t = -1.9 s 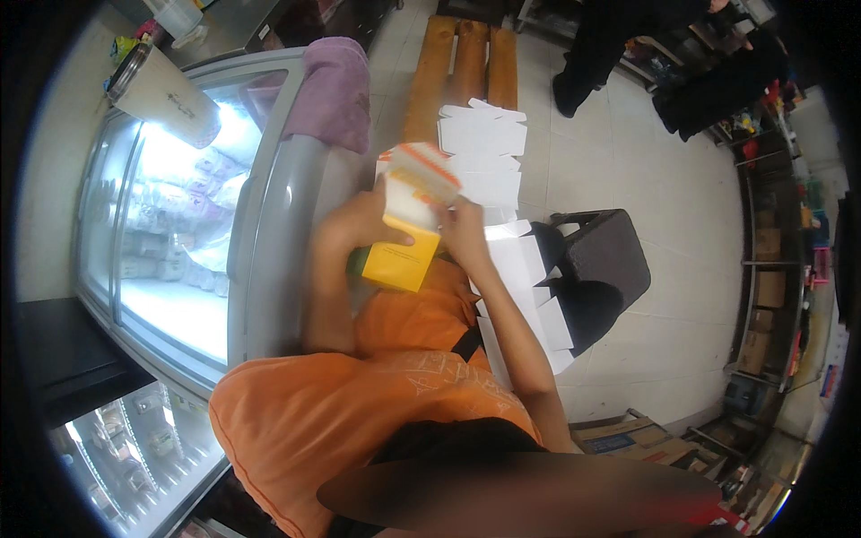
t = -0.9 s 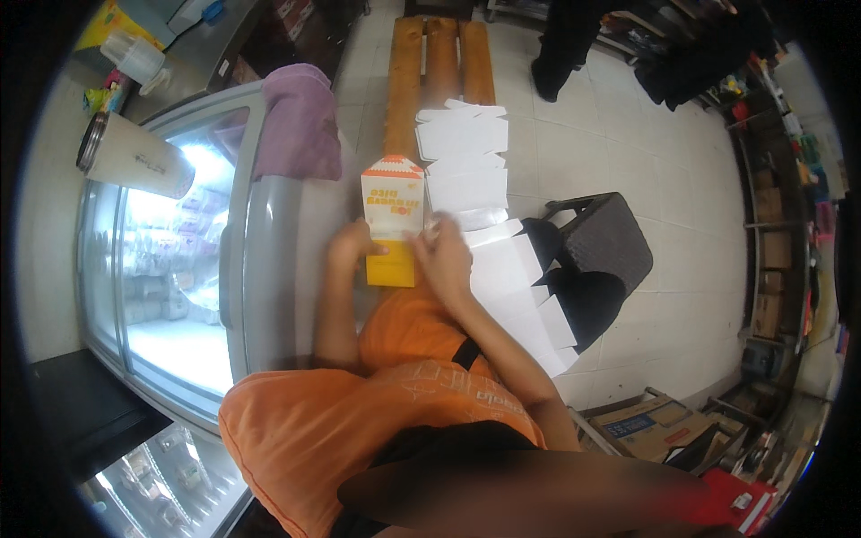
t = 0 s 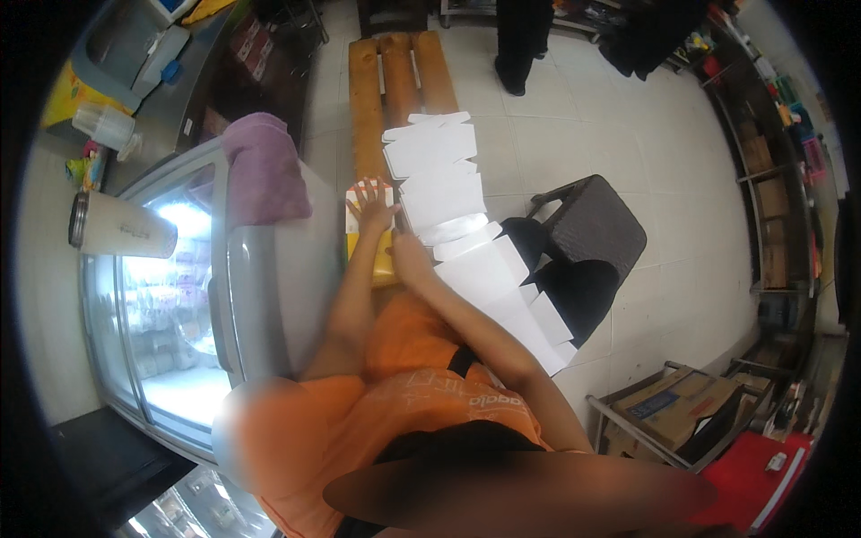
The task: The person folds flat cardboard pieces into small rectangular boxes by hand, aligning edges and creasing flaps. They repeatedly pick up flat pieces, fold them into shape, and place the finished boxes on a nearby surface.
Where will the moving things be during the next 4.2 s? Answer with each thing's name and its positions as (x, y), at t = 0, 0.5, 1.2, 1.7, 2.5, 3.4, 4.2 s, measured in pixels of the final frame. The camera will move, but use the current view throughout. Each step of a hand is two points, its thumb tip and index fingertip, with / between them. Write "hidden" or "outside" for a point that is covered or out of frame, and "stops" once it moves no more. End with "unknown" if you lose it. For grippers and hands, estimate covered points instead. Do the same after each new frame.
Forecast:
printed yellow and white cardboard box: (373, 234) (379, 251) stops
printed yellow and white cardboard box: (500, 293) (493, 305) (517, 315) (577, 338) (599, 342) (643, 310) (641, 341)
left hand: (399, 208)/(377, 178) (408, 221)/(374, 199) (481, 234)/(496, 215) (563, 287)/(577, 264) (570, 285)/(581, 248) (596, 272)/(606, 269) (601, 296)/(606, 282)
right hand: (385, 254)/(392, 244) (500, 251)/(509, 238) (534, 264)/(535, 259) (591, 278)/(593, 273) (575, 298)/(591, 283) (640, 306)/(649, 304) (594, 304)/(611, 292)

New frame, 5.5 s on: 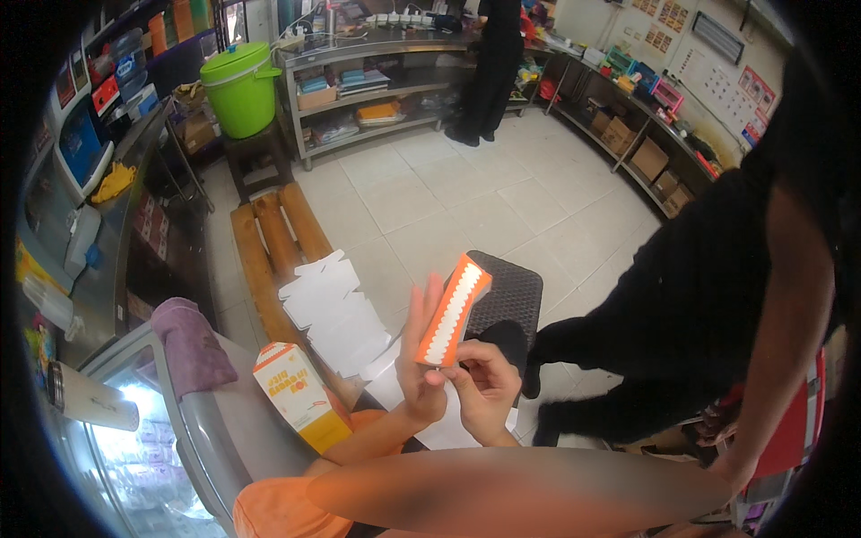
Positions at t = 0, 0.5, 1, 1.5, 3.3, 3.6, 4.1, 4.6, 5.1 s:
printed yellow and white cardboard box: (451, 334) (461, 333) (386, 329) (405, 284) (493, 359) (490, 322) (519, 335) (528, 356) (497, 371)
left hand: (429, 380)/(401, 288) (435, 340)/(432, 297) (310, 275)/(320, 279) (448, 330)/(435, 300) (411, 328)/(405, 316) (418, 314)/(419, 296) (446, 322)/(447, 311) (458, 337)/(462, 322) (462, 346)/(451, 329)
right hand: (445, 367)/(449, 348) (437, 358)/(442, 344) (455, 357)/(459, 337) (484, 345)/(479, 322) (504, 336)/(516, 332) (442, 362)/(449, 340) (487, 330)/(511, 309) (488, 341)/(494, 320) (491, 348)/(485, 329)

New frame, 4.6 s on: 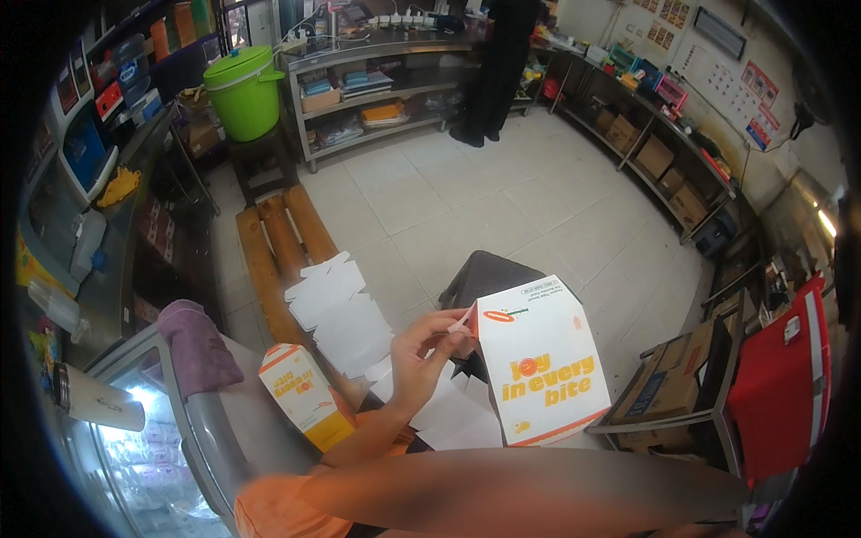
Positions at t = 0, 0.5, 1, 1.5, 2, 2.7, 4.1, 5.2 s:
printed yellow and white cardboard box: (531, 356) (501, 371) (487, 317) (467, 346) (495, 350) (499, 362) (480, 368) (455, 386)
left hand: (461, 337)/(466, 323) (465, 347)/(454, 330) (414, 317)/(420, 301) (452, 341)/(448, 329) (469, 349)/(471, 336) (448, 350)/(454, 349) (448, 333)/(449, 322) (448, 361)/(450, 350)
right hand: (491, 342)/(498, 320) (495, 348)/(489, 330) (570, 306)/(556, 299) (500, 339)/(504, 334) (484, 348)/(490, 332) (471, 366)/(483, 349) (468, 354)/(469, 337) (472, 352)/(472, 348)

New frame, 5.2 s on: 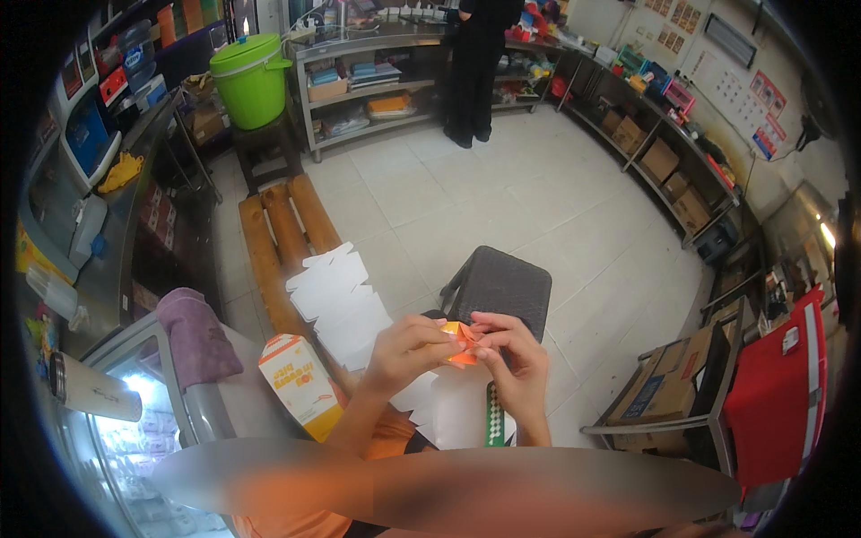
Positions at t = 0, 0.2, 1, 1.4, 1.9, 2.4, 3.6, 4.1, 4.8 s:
printed yellow and white cardboard box: (460, 383) (458, 386) (497, 318) (465, 333) (302, 425) (304, 423) (300, 380) (308, 376) (308, 372)
printed yellow and white cardboard box: (440, 418) (440, 418) (440, 418) (440, 418) (440, 418) (440, 418) (440, 418) (440, 418) (422, 394)
left hand: (453, 357)/(456, 347) (455, 354)/(447, 344) (447, 337)/(450, 333) (425, 335)/(425, 317) (319, 345)/(319, 333) (291, 404)/(282, 386) (293, 361)/(285, 340) (303, 336)/(296, 332) (291, 318)/(279, 312)
right hand: (478, 349)/(478, 345) (469, 359)/(470, 350) (544, 328)/(564, 287) (485, 345)/(493, 312) (377, 363)/(366, 315) (333, 432)/(315, 381) (340, 414)/(319, 383) (337, 415)/(317, 387) (434, 368)/(432, 364)

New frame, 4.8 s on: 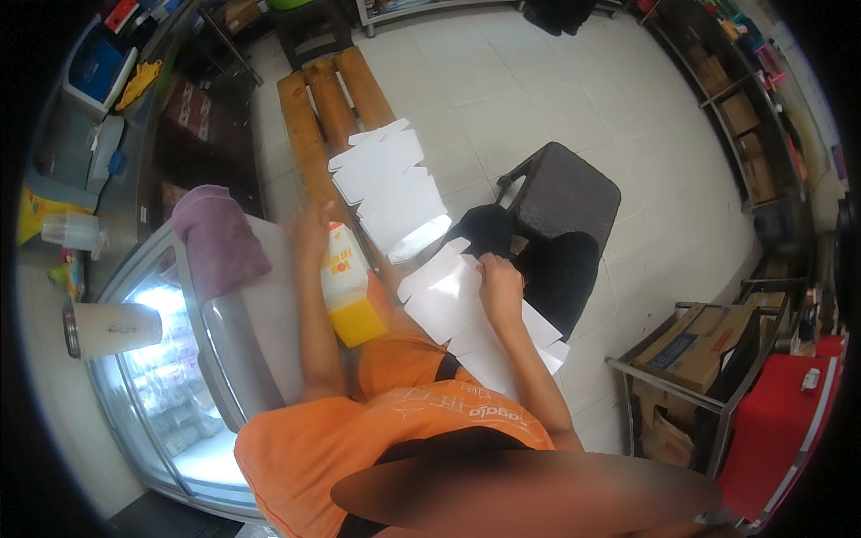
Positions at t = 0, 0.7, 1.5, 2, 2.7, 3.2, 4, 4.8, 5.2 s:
printed yellow and white cardboard box: (474, 316) (494, 302) (503, 309) (496, 318) (516, 318) (590, 244) (619, 250) (573, 218) (520, 234)
left hand: (331, 203)/(317, 196) (501, 302)/(510, 290) (493, 279)/(474, 253) (475, 267)/(469, 247) (464, 279)/(473, 280) (544, 225)/(558, 209) (588, 266)/(587, 243) (560, 273)/(563, 204) (469, 169)/(485, 186)
right hand: (485, 271)/(483, 267) (533, 276)/(535, 265) (506, 268)/(502, 262) (482, 291)/(481, 269) (583, 281)/(577, 272) (610, 285)/(642, 249) (599, 260)/(609, 244) (561, 264)/(561, 252) (526, 266)/(541, 262)

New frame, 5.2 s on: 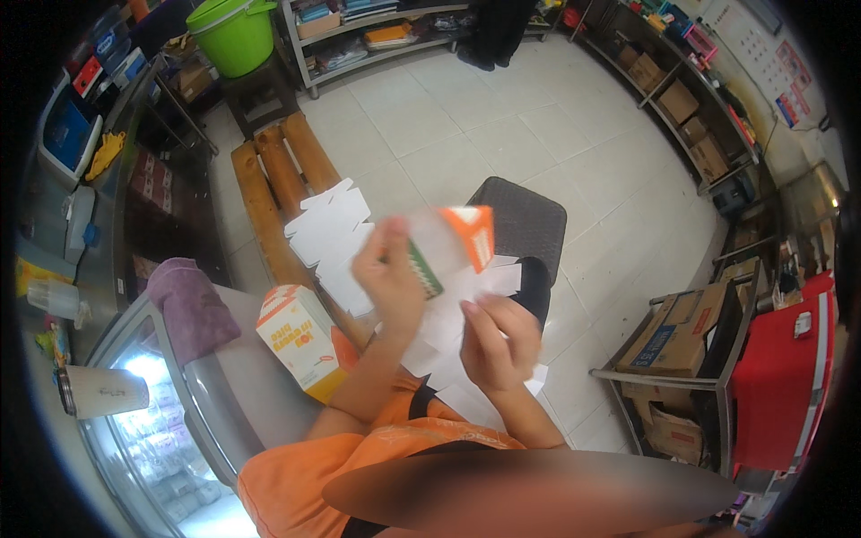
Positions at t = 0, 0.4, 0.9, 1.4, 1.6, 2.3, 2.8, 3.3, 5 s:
printed yellow and white cardboard box: (451, 269) (449, 222) (410, 271) (406, 294) (406, 303) (538, 305) (542, 264) (540, 260) (509, 312)
left hand: (394, 220)/(414, 232) (386, 219)/(369, 211) (473, 284)/(461, 256) (468, 291)/(440, 239) (477, 297)/(464, 248) (431, 245)/(426, 231) (459, 268)/(473, 260) (462, 260)/(467, 254) (441, 298)/(450, 275)
right hand: (461, 297)/(470, 290) (533, 273)/(529, 261) (548, 272)/(546, 268) (507, 276)/(508, 279) (483, 287)/(496, 286) (553, 282)/(559, 230) (497, 263)/(503, 249) (491, 274)/(508, 257) (595, 256)/(569, 246)

